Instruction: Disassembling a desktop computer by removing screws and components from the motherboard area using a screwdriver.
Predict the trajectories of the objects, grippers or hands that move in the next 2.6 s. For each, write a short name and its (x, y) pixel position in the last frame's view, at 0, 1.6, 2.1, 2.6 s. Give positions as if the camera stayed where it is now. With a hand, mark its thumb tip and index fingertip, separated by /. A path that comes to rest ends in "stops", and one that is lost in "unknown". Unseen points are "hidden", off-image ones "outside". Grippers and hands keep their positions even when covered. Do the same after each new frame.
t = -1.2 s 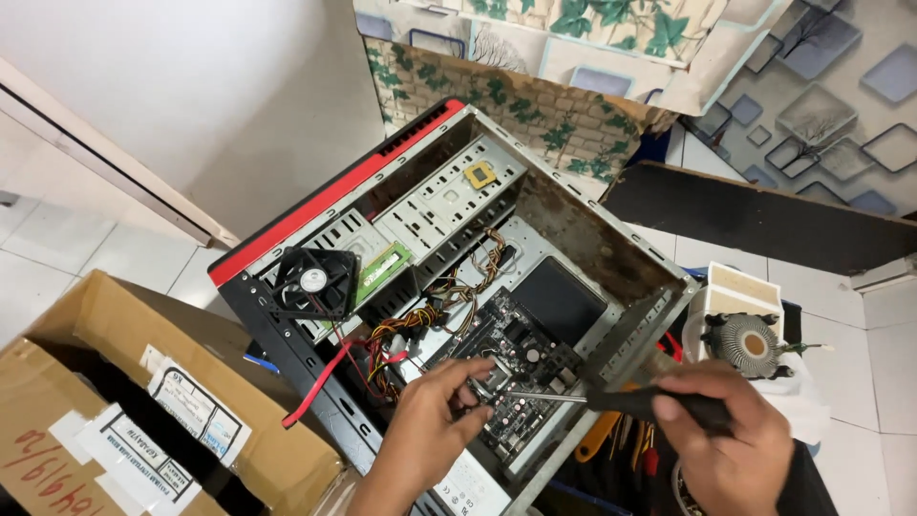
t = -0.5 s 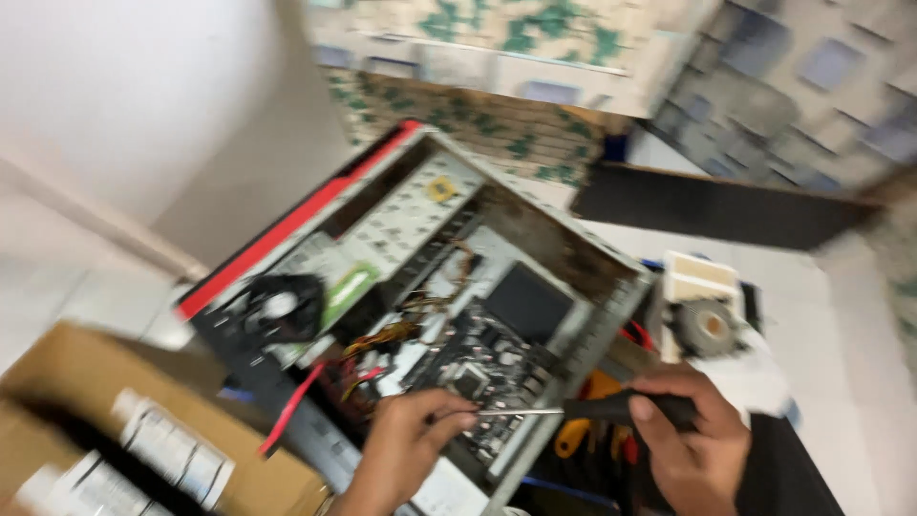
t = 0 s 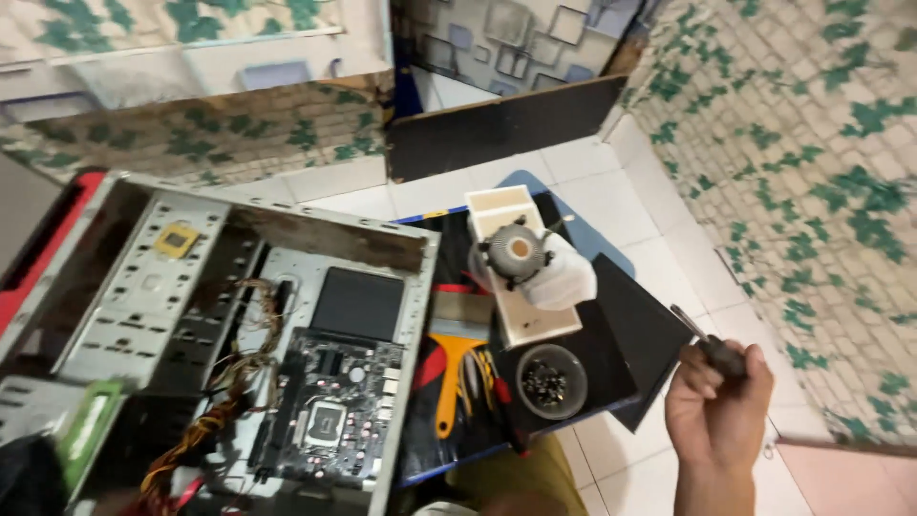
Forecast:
black-handled screwdriver: (711, 347) (538, 405) (535, 400) (532, 397)
left hand: (545, 489)/(540, 486) (236, 422)/(248, 421) (271, 375)/(305, 319) (319, 373)/(344, 336)
right hand: (746, 347)/(727, 345) (582, 442)/(539, 436) unknown

